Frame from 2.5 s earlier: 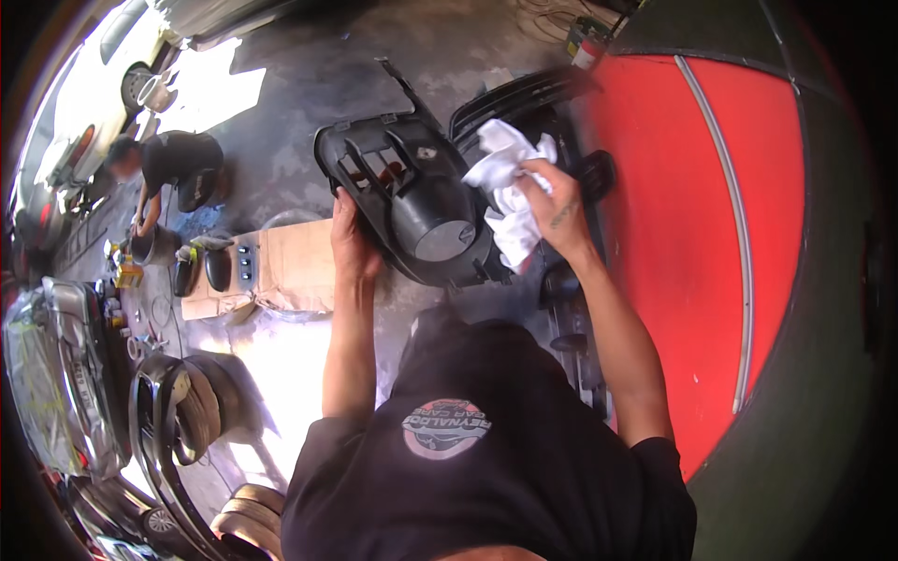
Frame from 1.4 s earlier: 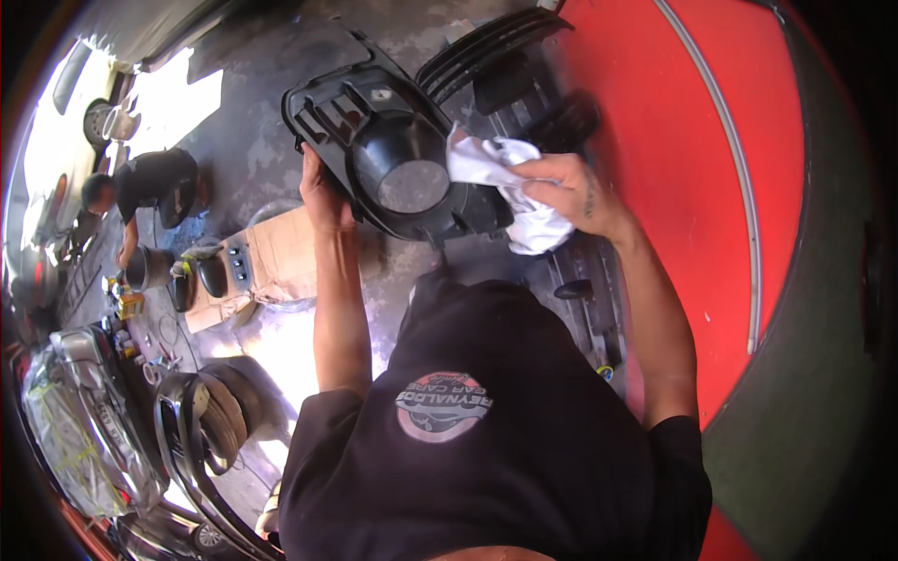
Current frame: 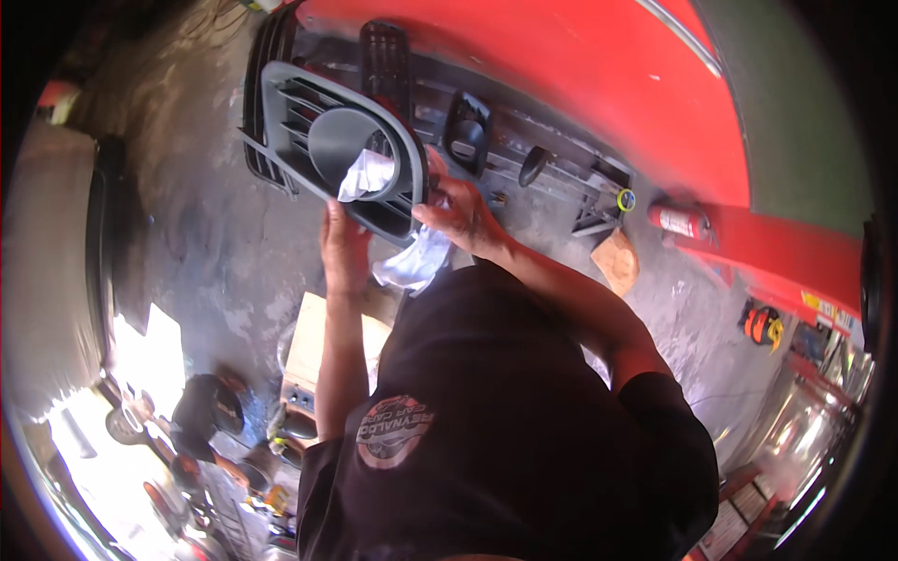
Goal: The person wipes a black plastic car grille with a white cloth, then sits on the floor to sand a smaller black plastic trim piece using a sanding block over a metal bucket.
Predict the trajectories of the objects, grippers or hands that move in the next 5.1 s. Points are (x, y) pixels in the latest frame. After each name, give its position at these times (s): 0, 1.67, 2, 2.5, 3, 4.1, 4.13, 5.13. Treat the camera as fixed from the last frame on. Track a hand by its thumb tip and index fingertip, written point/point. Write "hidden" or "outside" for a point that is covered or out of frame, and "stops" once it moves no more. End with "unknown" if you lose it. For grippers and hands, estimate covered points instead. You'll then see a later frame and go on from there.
white cloth: (413, 258) (564, 190) (544, 249) (531, 213) (567, 226) (446, 216) (450, 220) (342, 94)
black fog light bezel: (341, 151) (514, 142) (500, 142) (522, 146) (527, 160) (526, 152) stops
ribbed black plastic cover: (309, 96) (309, 96) (309, 96) (309, 96) (309, 96) (309, 96) (309, 96) (289, 121)
small black plastic trim piece: (532, 165) (532, 165) (532, 165) (547, 174) (576, 186) (571, 181) stops
left hand: (341, 202)/(346, 186) (484, 162)/(478, 168) (468, 165)/(466, 170) (501, 166)/(497, 163) (510, 177)/(502, 167) (355, 157)/(346, 162) (345, 152)/(335, 160) (299, 147)/(291, 139)
right hand: (419, 213)/(409, 190) (587, 190)/(576, 183) (539, 219)/(544, 222) (531, 186)/(541, 196) (566, 212)/(574, 215) (455, 206)/(450, 205) (458, 213)/(454, 212) (352, 95)/(341, 85)

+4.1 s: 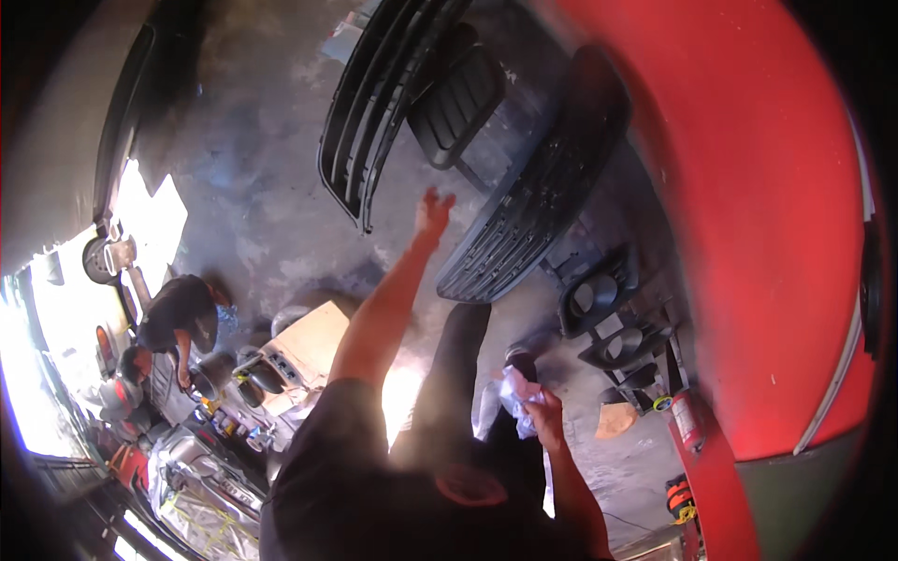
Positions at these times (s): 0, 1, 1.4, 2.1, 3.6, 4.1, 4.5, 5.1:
white cloth: (518, 397) (523, 295) (384, 296) (355, 443) (396, 543) (466, 444) (343, 523) (452, 522)
ribbed black plastic cover: (455, 98) (411, 258) (393, 413) (420, 503) (422, 483) (375, 483) (403, 422) (366, 494)
left hand: (459, 204)/(440, 194) (404, 290)/(397, 248) (411, 423)/(407, 390) (406, 506)/(400, 481) (387, 500)/(403, 486) (312, 513)/(302, 485) (307, 473)/(313, 446) (327, 547)/(323, 521)
right hand: (529, 399)/(526, 388) (536, 314)/(534, 277) (406, 346)/(377, 318) (371, 460)/(346, 447) (400, 536)/(382, 543) (484, 452)/(472, 441) (376, 527)/(355, 535) (473, 522)/(465, 525)

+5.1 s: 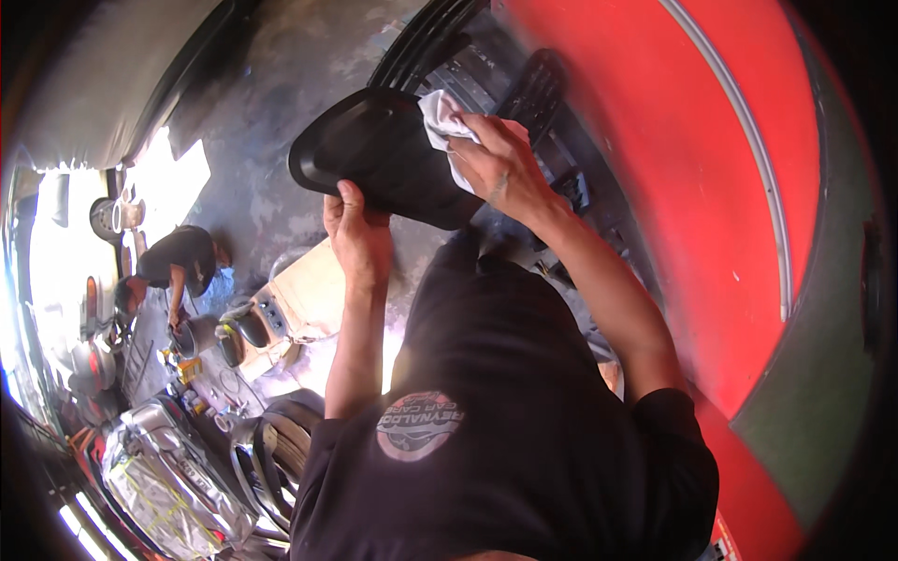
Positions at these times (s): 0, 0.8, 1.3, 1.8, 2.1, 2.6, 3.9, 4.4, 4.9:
white cloth: (449, 129) (461, 142) (480, 176) (463, 172) (461, 139) (461, 162) (439, 21) (350, 15) (527, 69)
ribbed black plastic cover: (386, 157) (405, 196) (398, 163) (475, 113) (471, 98) (472, 100) hidden hidden hidden
long black slatted car grille: (428, 39) (428, 39) (428, 39) (428, 39) (428, 39) (422, 41) (339, 19) (365, 27) (368, 36)
left hand: (340, 182)/(350, 158) (347, 200)/(355, 183) (345, 136)/(360, 130) (406, 108)/(407, 103) (374, 91)/(366, 79) (393, 81)/(393, 76) (360, 65)/(378, 58) (394, 66)/(404, 53) (372, 73)/(389, 57)
right hand: (462, 155)/(456, 141) (454, 145)/(451, 125) (477, 190)/(479, 184) (467, 161)/(472, 159) (462, 130)/(465, 129) (462, 157)/(475, 153) (450, 57)/(432, 11) (344, 55)/(337, 27) (500, 73)/(495, 36)

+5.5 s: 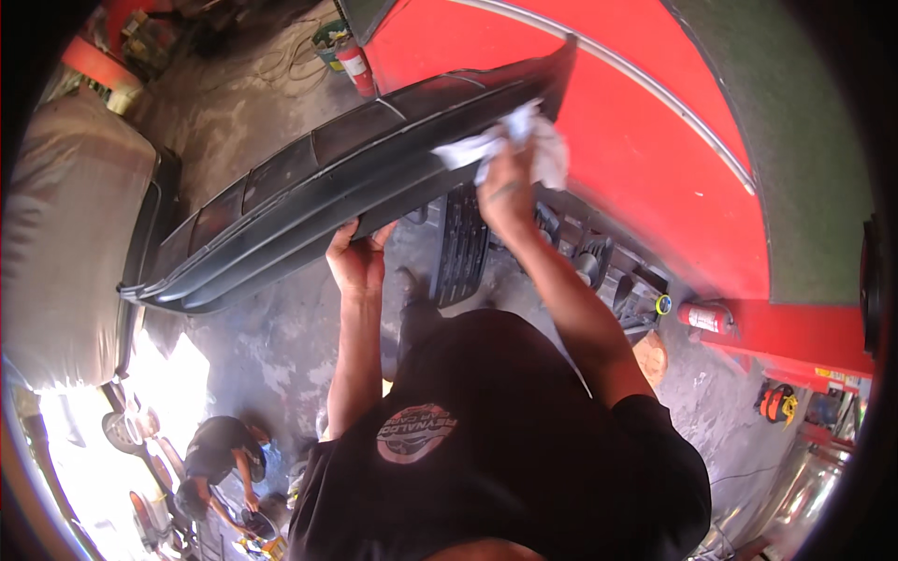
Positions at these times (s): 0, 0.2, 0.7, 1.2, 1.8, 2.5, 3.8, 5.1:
white cloth: (512, 144) (450, 183) (436, 184) (474, 192) (411, 148) (314, 199) (264, 219) (347, 131)
long black slatted car grille: (354, 189) (354, 198) (348, 180) (353, 194) (280, 195) (285, 178) (348, 186) (201, 291)
left hand: (351, 221)/(351, 200) (352, 220)/(350, 199) (351, 214)/(360, 194) (353, 215)/(357, 192) (362, 216)/(366, 200) (402, 221)/(399, 209) (416, 221)/(405, 209) (221, 261)/(232, 227)
right hand: (491, 161)/(499, 130) (434, 203)/(411, 180) (415, 222)/(411, 213) (448, 205)/(429, 186) (413, 176)/(393, 155) (328, 230)/(302, 226) (289, 256)/(280, 246) (393, 119)/(343, 92)

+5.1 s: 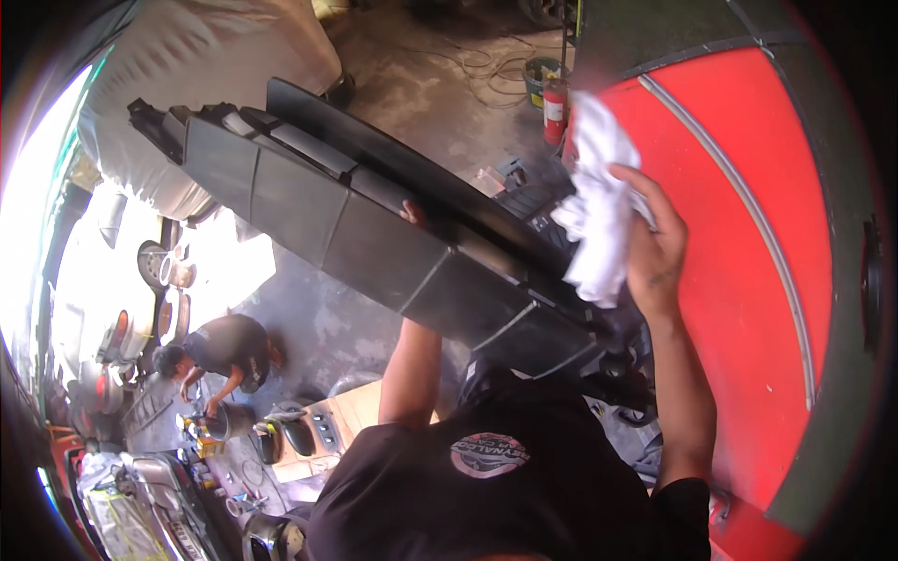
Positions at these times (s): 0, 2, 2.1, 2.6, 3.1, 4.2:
white cloth: (598, 199) (464, 238) (481, 238) (619, 239) (641, 215) (563, 286)
long black slatted car grille: (393, 231) (387, 207) (383, 189) (520, 119) (533, 213) (474, 230)
left hand: (398, 214)/(422, 192) (429, 199)/(465, 185) (433, 203)/(464, 190) (483, 176)/(493, 166) (512, 224)/(528, 226) (442, 250)/(463, 237)
right hand: (633, 214)/(615, 169) (488, 256)/(467, 223) (517, 263)/(494, 229) (582, 266)/(586, 209) (632, 221)/(631, 191) (591, 294)/(586, 265)

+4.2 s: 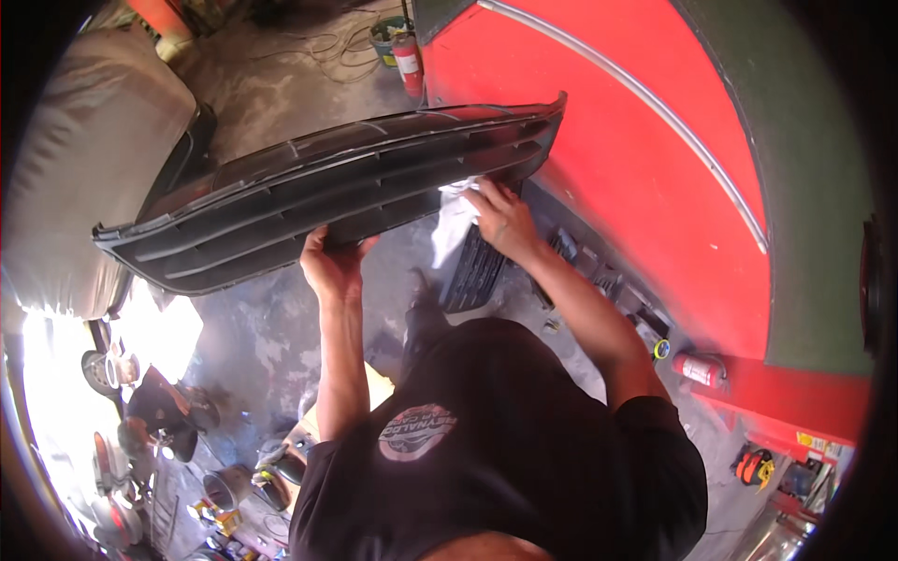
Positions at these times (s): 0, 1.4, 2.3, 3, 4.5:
white cloth: (455, 216) (496, 128) (361, 78) (298, 110) (443, 227)
long black slatted car grille: (344, 194) (301, 142) (272, 141) (277, 174) (316, 201)
left hand: (318, 223)/(334, 204) (293, 176)/(310, 162) (286, 164)/(293, 147) (289, 184)/(300, 177) (278, 222)/(293, 212)
right hand: (486, 214)/(469, 187) (509, 132)/(493, 100) (393, 95)/(363, 68) (327, 142)/(304, 126) (457, 243)/(448, 222)

